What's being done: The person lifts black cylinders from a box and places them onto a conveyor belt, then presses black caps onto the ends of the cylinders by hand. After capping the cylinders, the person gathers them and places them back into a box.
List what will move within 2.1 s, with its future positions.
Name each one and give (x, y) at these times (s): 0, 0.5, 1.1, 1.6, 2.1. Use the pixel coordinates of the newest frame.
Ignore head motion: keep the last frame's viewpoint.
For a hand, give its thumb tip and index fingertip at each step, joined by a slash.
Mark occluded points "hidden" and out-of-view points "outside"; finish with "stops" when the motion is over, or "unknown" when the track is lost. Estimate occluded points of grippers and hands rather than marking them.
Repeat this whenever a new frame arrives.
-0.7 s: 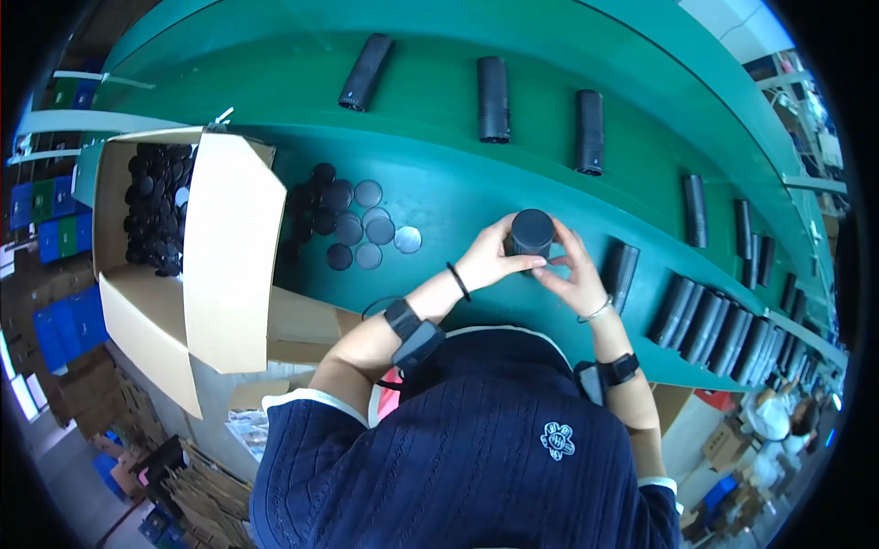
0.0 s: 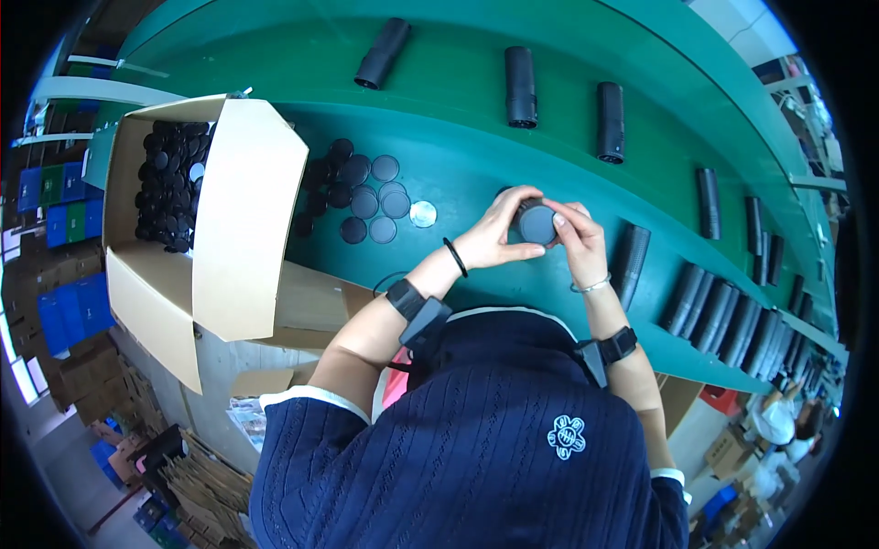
black capped cylinder: (532, 221) (452, 73) (449, 64) stops
black capped cylinder: (629, 265) (627, 268) (553, 205) (508, 223) (484, 161)
left hand: (538, 252)/(541, 197) (466, 72)/(423, 49) (545, 231)/(556, 187) (525, 260)/(528, 208) (505, 182)/(475, 136)
right hand: (555, 218)/(545, 201) (625, 266)/(655, 247) (545, 236)/(559, 192) (540, 229)/(530, 215) (538, 201)/(531, 176)

